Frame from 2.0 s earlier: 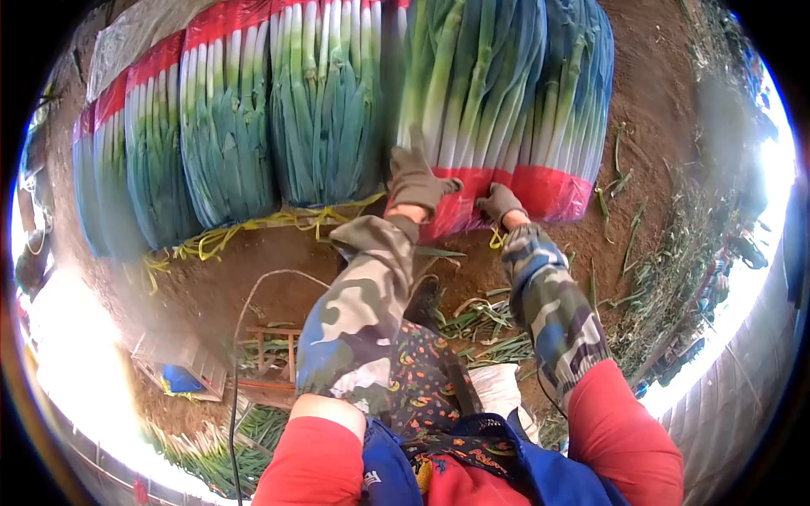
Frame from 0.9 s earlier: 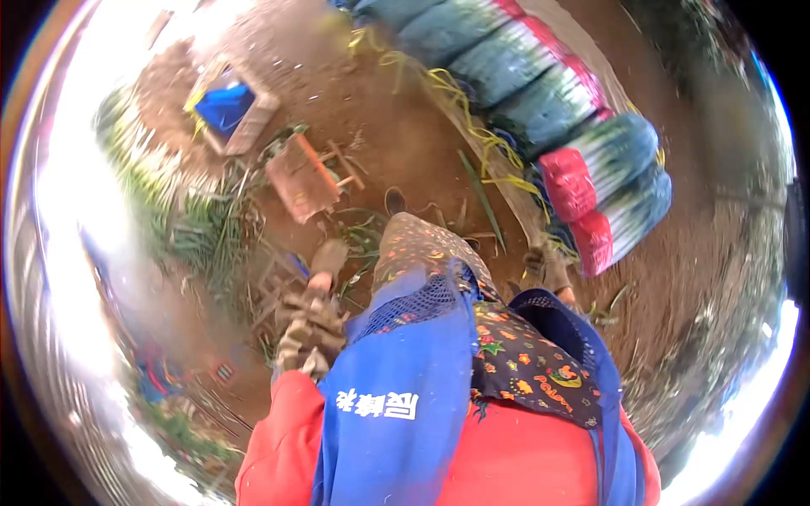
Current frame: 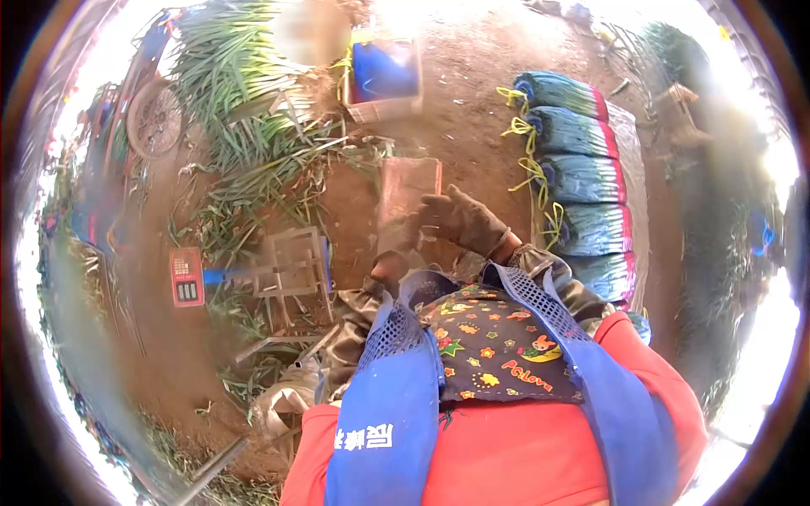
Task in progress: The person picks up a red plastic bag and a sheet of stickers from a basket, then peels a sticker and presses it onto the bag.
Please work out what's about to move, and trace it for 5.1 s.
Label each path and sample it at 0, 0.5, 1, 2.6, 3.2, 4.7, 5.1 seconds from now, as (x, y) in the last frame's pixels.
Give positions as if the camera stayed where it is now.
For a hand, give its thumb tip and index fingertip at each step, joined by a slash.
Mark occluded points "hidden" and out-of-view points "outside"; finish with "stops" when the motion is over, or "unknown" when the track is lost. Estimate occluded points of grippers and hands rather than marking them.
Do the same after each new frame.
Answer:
left hand: (416, 207)/(421, 222) (375, 211)/(380, 217) (386, 107)/(389, 107) (336, 105)/(338, 101) (329, 108)/(326, 111) (349, 115)/(348, 114) (314, 123)/(316, 124)
right hand: (453, 186)/(422, 199) (372, 200)/(355, 194) (386, 99)/(376, 114) (346, 91)/(338, 93) (346, 99)/(336, 101) (352, 120)/(344, 119) (357, 110)/(345, 114)

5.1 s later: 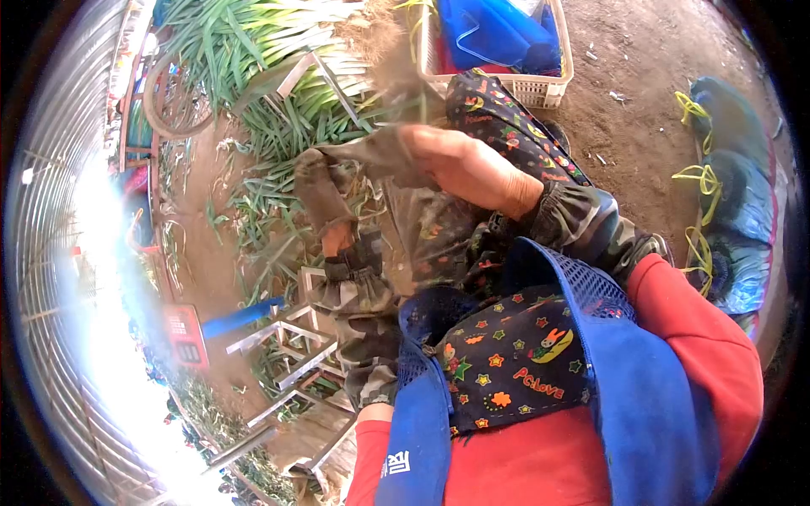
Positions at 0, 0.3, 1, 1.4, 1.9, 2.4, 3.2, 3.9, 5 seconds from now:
grey work glove: (373, 152) (396, 165) (411, 152) (436, 130) (568, 47) (543, 59) stops
left hand: (313, 151)/(323, 149) (406, 153)/(393, 141) (441, 136)/(397, 93) (406, 108)/(389, 94) (376, 44)/(376, 36) (360, 71)/(365, 71) (412, 82)/(413, 88) (414, 82)/(419, 84) (431, 74)/(435, 74)
right hand: (414, 134)/(380, 140) (424, 131)/(406, 138) (481, 175)/(442, 138) (479, 123)/(468, 114) (571, 38)/(571, 38) (520, 1)/outside (526, 3)/(534, 3) outside (573, 8)/(564, 9)

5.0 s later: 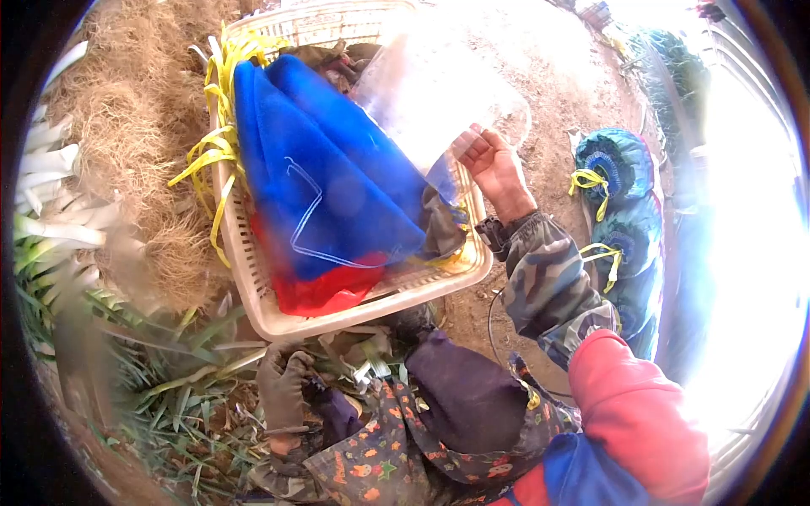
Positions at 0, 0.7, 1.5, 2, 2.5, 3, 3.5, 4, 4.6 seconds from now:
red plastic bags: (319, 288) (319, 288) (319, 288) (319, 288) (319, 288) (319, 288) (319, 288) (319, 288) (314, 266)
white sticker sheet: (437, 99) (434, 65) outside hidden (353, 151) (357, 206) (388, 134) stops
blue mesh bags with yellow drawstrings: (332, 171) (332, 171) (332, 171) (332, 171) (332, 171) (332, 171) (280, 174) (417, 475) (417, 475)
left hand: (298, 352)/(300, 345) (277, 404)/(279, 393) outside outside unknown
right hand: (488, 125)/(469, 123) (473, 42)/(468, 52) unknown

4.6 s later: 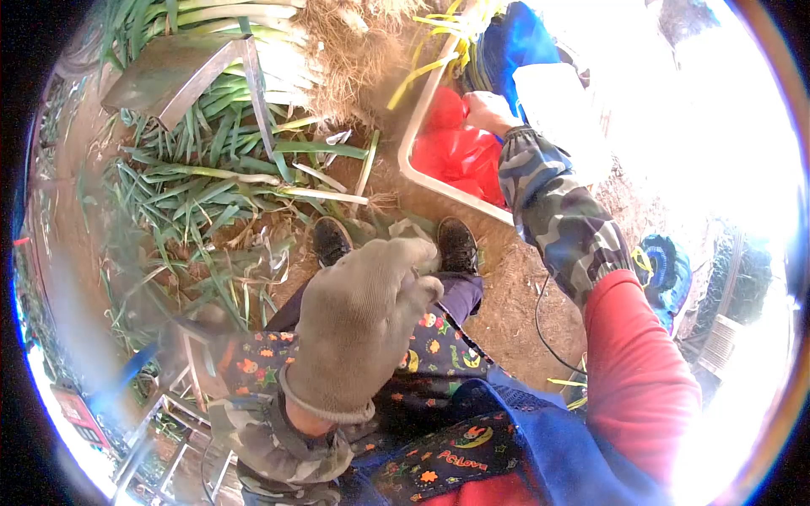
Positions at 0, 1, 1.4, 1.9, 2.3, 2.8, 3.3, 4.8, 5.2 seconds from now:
red plastic bags: (458, 149) hidden hidden (410, 496) (381, 464) (385, 466) (386, 483) (380, 455) (386, 414)
left hand: (429, 287)/(423, 256) (404, 404)/(177, 398) outside (356, 473)/(323, 450) (349, 469)/(316, 449) (342, 478)/(313, 461) (341, 477)/(311, 458) (332, 494)/(298, 474) (315, 491)/(278, 466)

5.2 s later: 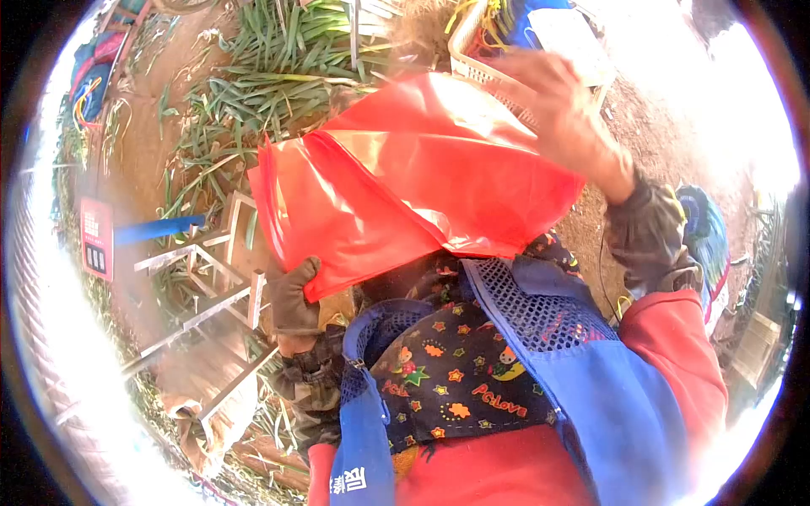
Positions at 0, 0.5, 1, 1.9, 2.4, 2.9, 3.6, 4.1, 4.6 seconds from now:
red plastic bags: (418, 177) (399, 179) (397, 176) (400, 172) (383, 172) (409, 166) (430, 174) (450, 156) (450, 156)
left hand: (314, 259)/(289, 227) (314, 251)/(286, 221) (316, 247)/(288, 217) (314, 244)/(291, 214) (323, 254)/(303, 223) (317, 258)/(299, 225) (307, 209)/(297, 189) (398, 161)/(397, 147) (393, 155)/(392, 144)
right hand: (500, 142)/(485, 103) (476, 204)/(465, 190) (507, 217)/(488, 187) (477, 233)/(454, 187) (508, 186)/(491, 160) (515, 58)/(514, 32) (487, 163)/(475, 127) (570, 77)/(569, 82) (572, 51)/(569, 49)

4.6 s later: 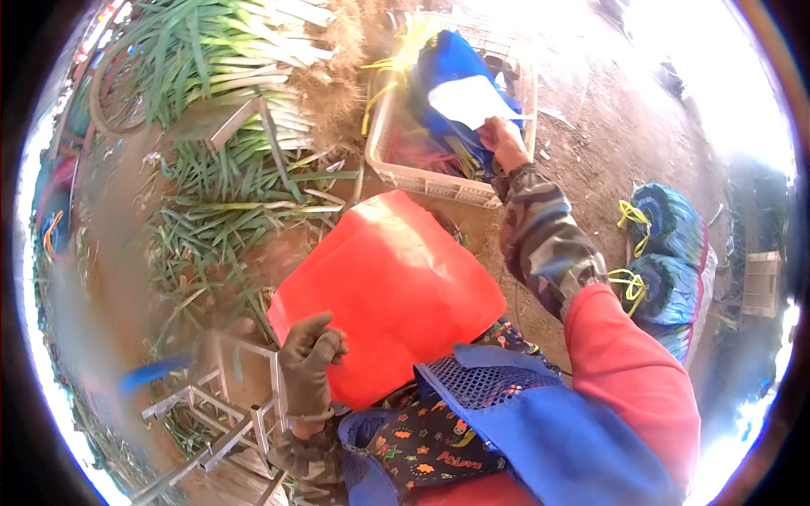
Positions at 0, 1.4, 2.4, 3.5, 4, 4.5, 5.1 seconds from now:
red plastic bags: (386, 293) (375, 314) (395, 324) (418, 323) stops
white sticker sheet: (475, 101) hidden (317, 261) (338, 267) (370, 254) (351, 263) (343, 264)
left hand: (329, 333)/(326, 317) (331, 361)/(337, 349) (300, 277)/(306, 277) (257, 342)/(244, 328) (330, 361)/(326, 345) (342, 350)/(339, 361) (359, 355)/(357, 351)
right hand: (488, 119)/(484, 118) (356, 313)/(330, 282) (361, 344)/(350, 327) (397, 276)/(387, 261) (411, 268)/(404, 253) (418, 300)/(418, 283) (356, 359)/(350, 352)

